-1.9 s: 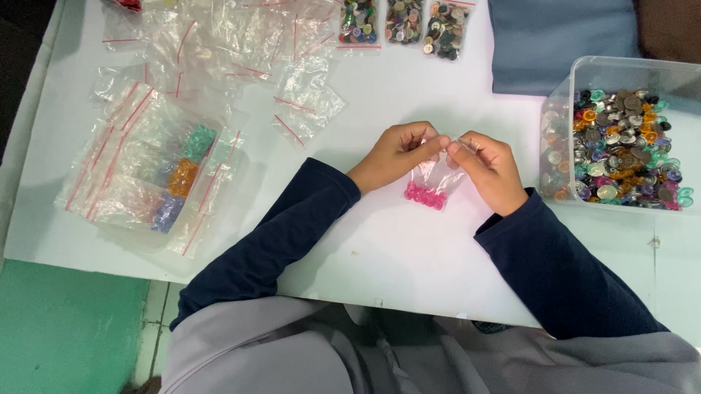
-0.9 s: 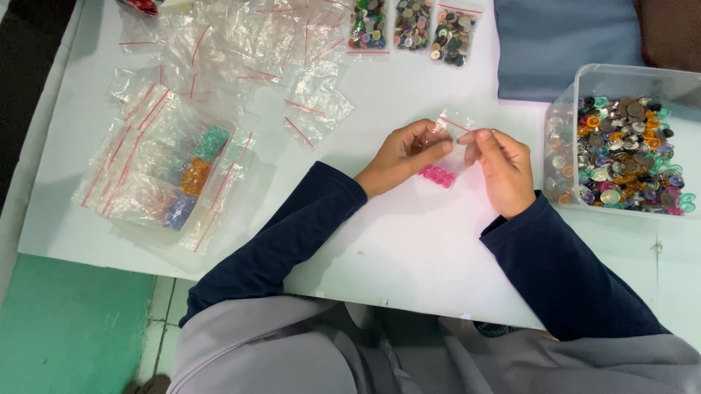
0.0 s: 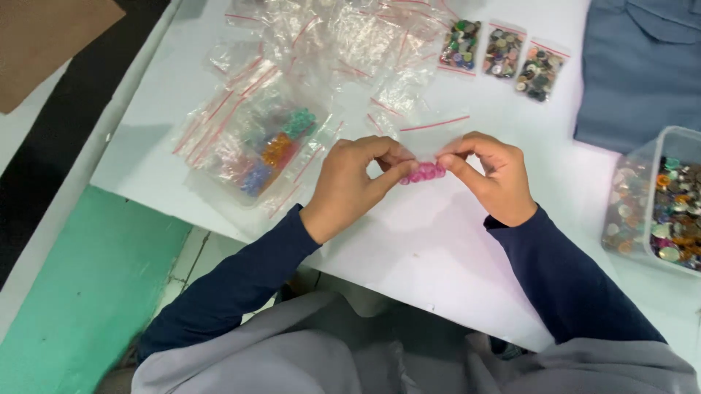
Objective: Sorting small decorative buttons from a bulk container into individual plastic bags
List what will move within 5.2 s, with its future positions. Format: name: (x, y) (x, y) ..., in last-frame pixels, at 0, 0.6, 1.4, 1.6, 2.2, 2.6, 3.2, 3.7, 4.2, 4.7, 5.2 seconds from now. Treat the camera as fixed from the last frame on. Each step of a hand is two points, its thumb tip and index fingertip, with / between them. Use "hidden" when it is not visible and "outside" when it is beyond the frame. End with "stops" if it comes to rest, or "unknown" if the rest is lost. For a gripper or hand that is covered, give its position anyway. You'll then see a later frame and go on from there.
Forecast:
small zip bag of pink buttons: (429, 152) (259, 130) (282, 145) (284, 143) (268, 138) stops
left hand: (417, 166)/(412, 162) (245, 138)/(234, 129) (278, 164)/(270, 152) (280, 159)/(275, 151) (354, 184)/(346, 170) (409, 197)/(404, 178) (602, 201)/(607, 182) (668, 212)/outside (624, 230)/(682, 171) (673, 222)/(672, 195) outside
right hand: (437, 158)/(441, 157) (271, 118)/(269, 121) (288, 144)/(283, 134) (291, 140)/(291, 135) (342, 136)/(337, 126) (419, 197)/(416, 187) (639, 213)/(652, 198) (632, 238)/(699, 160) (622, 239)/(671, 185) (645, 222)/(676, 196) (699, 200)/outside

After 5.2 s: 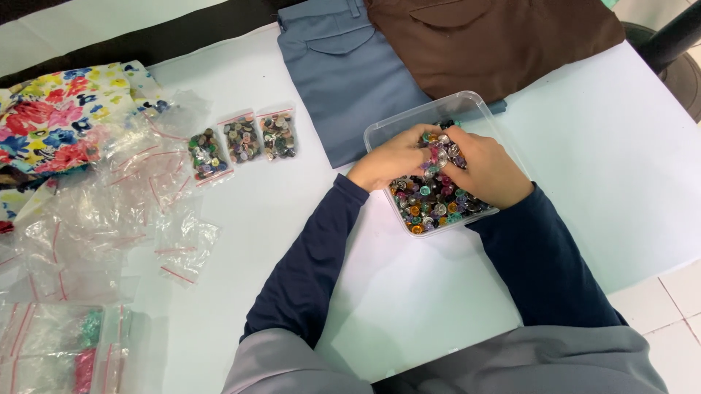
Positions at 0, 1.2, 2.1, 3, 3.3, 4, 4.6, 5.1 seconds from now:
translucent orange button: hidden hidden hidden hidden (454, 160) (457, 143) hidden hidden
left hand: (433, 157)/(443, 134) (433, 128)/(439, 129) (427, 139)/(441, 132) (428, 136)/(438, 131) (435, 146)/(441, 121) (429, 175)/(430, 173) (424, 178)/(425, 181) (434, 149)/(428, 142)
right hand: (442, 161)/(446, 148) (444, 140)/(454, 153) (462, 138)/(441, 135) (448, 184)/(438, 157) (451, 167)/(447, 162) (449, 147)/(455, 140) (452, 142)/(453, 139) (446, 138)/(447, 134)

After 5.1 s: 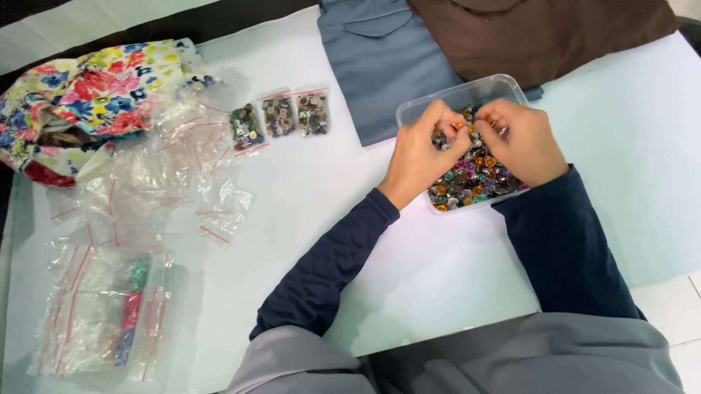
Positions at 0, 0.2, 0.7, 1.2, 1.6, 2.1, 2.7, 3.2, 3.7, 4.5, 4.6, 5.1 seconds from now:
translucent orange button: (458, 126) (414, 135) (334, 178) (345, 185) (345, 185) (346, 187) (349, 189) (344, 194) (338, 199) stops
translucent orange button: hidden hidden (366, 184) (377, 183) (377, 175) (380, 175) (379, 177) (374, 180) stops
left hand: (464, 130)/(458, 123) (419, 144)/(412, 140) (329, 187)/(321, 179) (338, 196)/(328, 192) (334, 199)/(331, 192) (332, 201)/(332, 192) (337, 204)/(337, 193) (390, 170)/(389, 152) (436, 190)/(447, 148) (447, 136)/(450, 121) (449, 134)/(451, 118) (453, 137)/(458, 123)
right hand: (476, 123)/(478, 119) (477, 110)/(469, 99) (348, 200)/(349, 192) (352, 201)/(359, 185) (361, 190)/(360, 182) (365, 190)/(364, 184) (361, 192)/(357, 178) (435, 159)/(433, 128) (436, 206)/(434, 176) (459, 132)/(465, 123) (470, 123)/(470, 117) (481, 114)/(460, 115)

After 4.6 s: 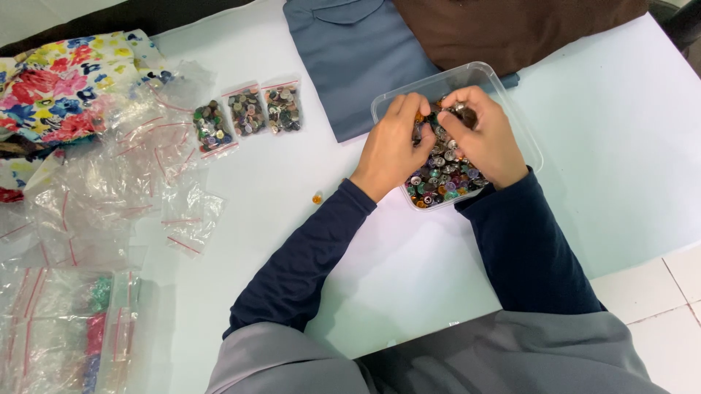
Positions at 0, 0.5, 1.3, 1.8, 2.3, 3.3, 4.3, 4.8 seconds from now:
translucent orange button: (317, 199) (317, 199) (317, 199) (317, 199) (317, 199) (317, 199) (298, 208) (295, 204)
translucent orange button: hidden hidden (427, 119) (403, 116) hidden hidden hidden hidden
left hand: (425, 128)/(425, 111) (429, 130)/(432, 116) (433, 128)/(431, 118) (407, 124)/(407, 114) (265, 185)/(265, 174) (263, 225)/(261, 216) (264, 223)/(262, 213) (267, 222)/(266, 213)
right hand: (446, 115)/(445, 109) (456, 106)/(435, 108) (452, 122)/(443, 93) (417, 139)/(416, 138) (352, 163)/(337, 158) (297, 220)/(290, 202) (279, 222)/(282, 214) (282, 216)/(284, 206)

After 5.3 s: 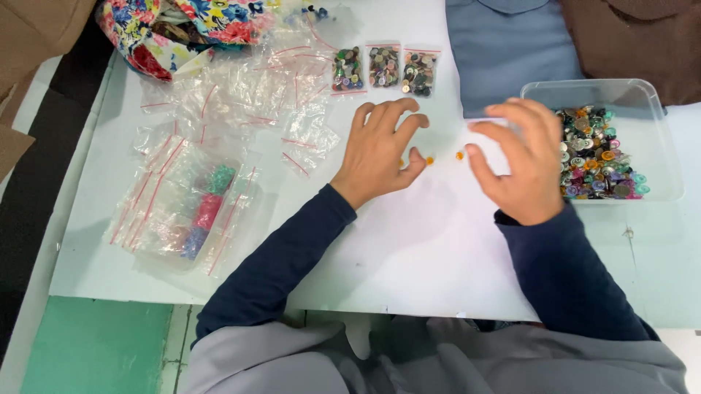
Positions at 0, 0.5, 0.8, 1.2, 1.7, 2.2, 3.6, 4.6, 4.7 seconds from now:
translucent orange button: hidden hidden hidden hidden hidden (573, 111) hidden (567, 132) (570, 129)
left hand: (412, 152)/(423, 124) (546, 155)/(553, 151) (547, 157)/(541, 138) (537, 180)/(529, 156) (556, 128)/(562, 117) (571, 112)/(584, 112) (557, 144)/(564, 123) (561, 140)/(568, 126) (564, 140)/(575, 127)
right hand: (467, 145)/(472, 127) (544, 178)/(550, 120) (526, 187)/(541, 136) (541, 172)/(553, 144) (569, 140)/(572, 130) (594, 122)/(586, 114) (608, 116)/(625, 89) (562, 169)/(562, 162) (557, 168)/(560, 163)

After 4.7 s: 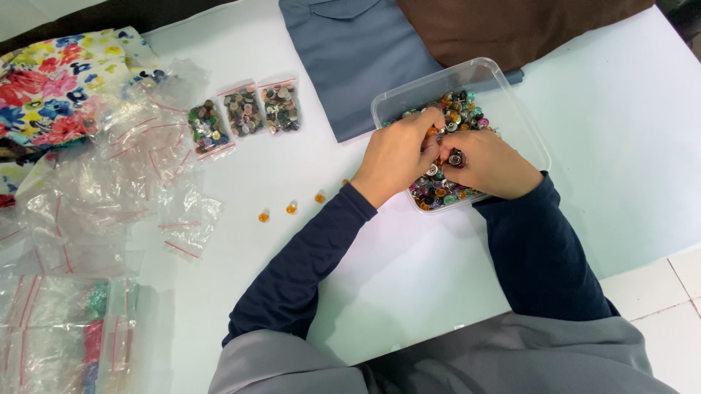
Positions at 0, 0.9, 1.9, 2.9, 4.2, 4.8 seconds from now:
translucent orange button: (433, 131) hidden (325, 195) (326, 199) (328, 196) hidden
left hand: (432, 143)/(436, 129) (306, 214)/(311, 198) (323, 207)/(320, 197) (330, 210)/(323, 184) (419, 194)/(424, 167) (448, 160)/(437, 143)
right hand: (441, 166)/(443, 159) (337, 246)/(333, 241) (354, 203)/(334, 182) (350, 204)/(338, 185) (427, 201)/(434, 153) (457, 153)/(442, 141)

